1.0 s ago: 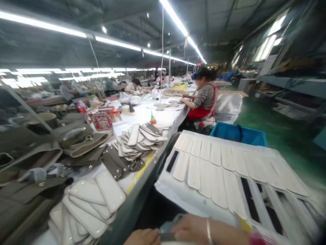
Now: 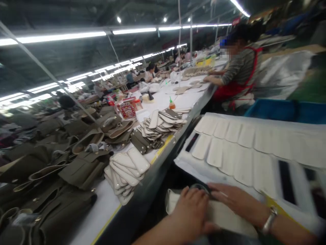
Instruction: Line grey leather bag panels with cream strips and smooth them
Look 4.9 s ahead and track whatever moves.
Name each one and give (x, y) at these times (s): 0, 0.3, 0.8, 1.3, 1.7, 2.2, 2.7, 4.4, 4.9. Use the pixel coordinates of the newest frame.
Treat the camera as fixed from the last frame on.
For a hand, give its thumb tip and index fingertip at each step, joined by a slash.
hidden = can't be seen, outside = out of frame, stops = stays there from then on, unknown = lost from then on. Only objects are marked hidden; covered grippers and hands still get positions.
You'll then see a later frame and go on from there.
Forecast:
grey leather bag with cream bottom: (214, 216) (195, 213) (196, 210) (194, 208) (192, 208) (194, 208) (193, 204) (187, 202) (192, 209)
left hand: (214, 225)/(207, 194) (226, 239)/(225, 227) (228, 227)/(227, 233) (226, 223)/(225, 230) (222, 222)/(222, 219) (204, 215)/(201, 220) (193, 211)/(194, 206) (162, 203)/(161, 202) (168, 208)/(163, 191)
right hand: (217, 193)/(209, 186) outside/(259, 229) (245, 234)/(242, 236) (241, 232)/(248, 239) (234, 225)/(228, 242) (220, 220)/(213, 230) (206, 213)/(199, 225) (169, 202)/(162, 216) (179, 210)/(168, 242)

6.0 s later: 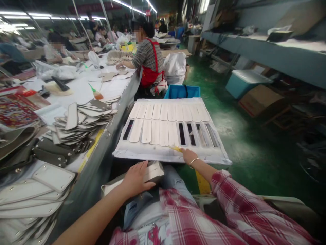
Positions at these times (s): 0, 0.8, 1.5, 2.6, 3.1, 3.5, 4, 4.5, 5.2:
grey leather bag with cream bottom: (133, 180) (133, 174) hidden (129, 183) (131, 183) (133, 185) (129, 184) (128, 185) (128, 183)
yellow plastic scraper: (176, 149) (163, 165) (166, 159) (165, 164) (169, 156) (180, 173) (182, 196) (176, 181) (172, 178)
left hand: (153, 183)/(148, 161) (151, 156)/(160, 159) unknown
right hand: (184, 154)/(182, 149) (159, 153)/(165, 158) (148, 152)/(156, 157) (147, 159)/(151, 161) (162, 144)/(167, 153) (180, 164)/(174, 177) (178, 193)/(177, 196) (172, 181)/(174, 185) (163, 173)/(169, 179)

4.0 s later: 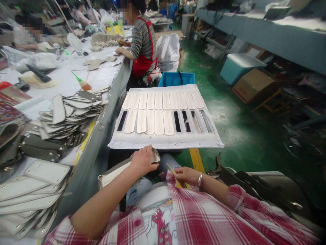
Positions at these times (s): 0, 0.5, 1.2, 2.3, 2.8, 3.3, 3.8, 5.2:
yellow plastic scraper: (177, 178) (171, 164) (165, 158) (165, 165) (162, 137) (155, 135) (149, 133) (91, 166)
left hand: (156, 164)/(151, 146) (155, 163)/(153, 143) (151, 163)/(153, 143) (151, 166)/(148, 145) (154, 166)/(148, 149) (154, 166)/(148, 148) (152, 168)/(144, 150) (87, 186)/(102, 180)
right hand: (173, 175)/(173, 179) (167, 165)/(169, 168) (158, 159)/(164, 163) (158, 157)/(161, 165) (155, 135)/(155, 137) unknown

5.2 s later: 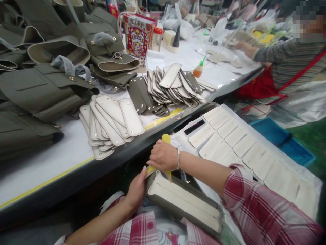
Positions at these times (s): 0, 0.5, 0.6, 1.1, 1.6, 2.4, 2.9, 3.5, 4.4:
grey leather bag with cream bottom: (184, 203) (188, 202) (188, 201) (189, 199) (190, 198) (170, 211) (189, 216) (186, 207) (192, 200)
yellow plastic scraper: (163, 157) (162, 155) (162, 155) (165, 159) (175, 172) outside (164, 242) (139, 215) (156, 203)
left hand: (145, 167)/(152, 172) (147, 178)/(151, 179) (148, 177)/(151, 181) (149, 177)/(154, 178) (157, 172)/(161, 167) (164, 183)/(164, 180) (156, 174)/(164, 177) (145, 170)/(161, 173) (162, 169)/(165, 171)
right hand: (147, 165)/(156, 161) (147, 169)/(153, 164) (147, 169)/(154, 164) (150, 168)/(156, 166) (159, 167)/(164, 169) (198, 243)/(195, 234) (162, 232)/(163, 230) (140, 210)/(135, 212) (154, 205)/(144, 207)

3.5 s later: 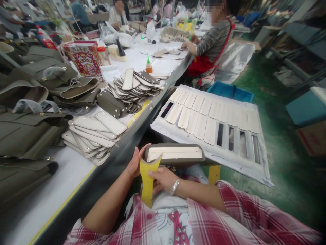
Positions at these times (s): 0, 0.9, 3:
yellow plastic scraper: (148, 177) (156, 164) (223, 139)
left hand: (138, 146)/(151, 145) (150, 141)/(154, 144) (151, 146)/(155, 144)
right hand: (148, 173)/(145, 177) (153, 162)/(150, 172) (223, 136)/(221, 138)

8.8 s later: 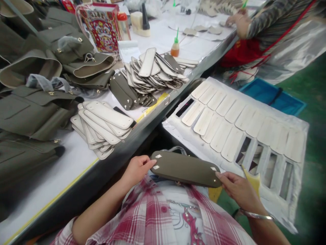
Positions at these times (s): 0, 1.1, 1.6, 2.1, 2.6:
grey leather bag with cream bottom: (178, 181) (196, 177) (196, 172) (194, 170) (196, 188)
studded grey base panel with cream backing: (185, 169) (190, 172) (191, 170) (190, 168) (194, 174)
left hand: (156, 160)/(149, 170) (217, 188)/(219, 168) (216, 187)/(220, 168) (219, 187)/(220, 167) (170, 162)/(164, 154)
right hand: (217, 173)/(221, 185) (226, 176)/(229, 185) (226, 178)/(230, 186) (223, 178)/(229, 186) (221, 175)/(228, 160)

